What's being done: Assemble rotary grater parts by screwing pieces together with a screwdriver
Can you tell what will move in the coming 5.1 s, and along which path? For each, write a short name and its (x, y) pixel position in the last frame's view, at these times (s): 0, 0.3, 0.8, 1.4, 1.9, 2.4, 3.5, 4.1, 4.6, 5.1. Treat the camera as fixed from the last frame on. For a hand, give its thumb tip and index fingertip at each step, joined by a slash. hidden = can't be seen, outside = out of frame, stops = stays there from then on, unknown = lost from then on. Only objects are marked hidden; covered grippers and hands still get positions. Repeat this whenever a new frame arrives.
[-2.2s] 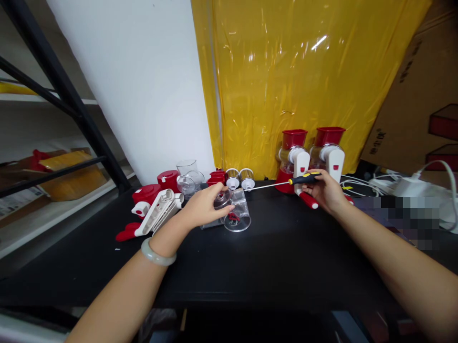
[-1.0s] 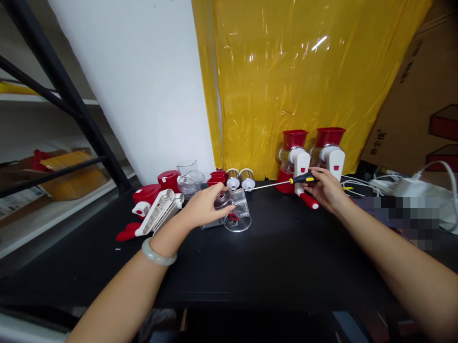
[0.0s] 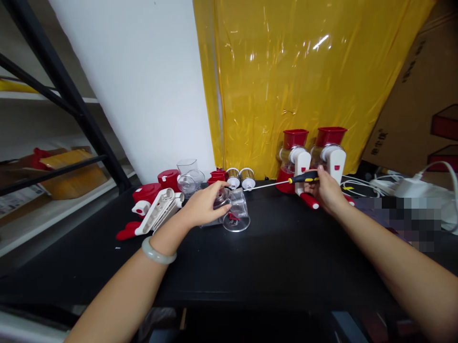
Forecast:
right hand: (315, 163)/(307, 172) (312, 166)/(308, 176) (311, 172)/(308, 173) (309, 174)/(308, 174) (308, 168)/(308, 176) (315, 168)/(309, 174) (310, 171)/(309, 174) (310, 168)/(308, 176) (315, 165)/(309, 175) (312, 173)/(310, 173)

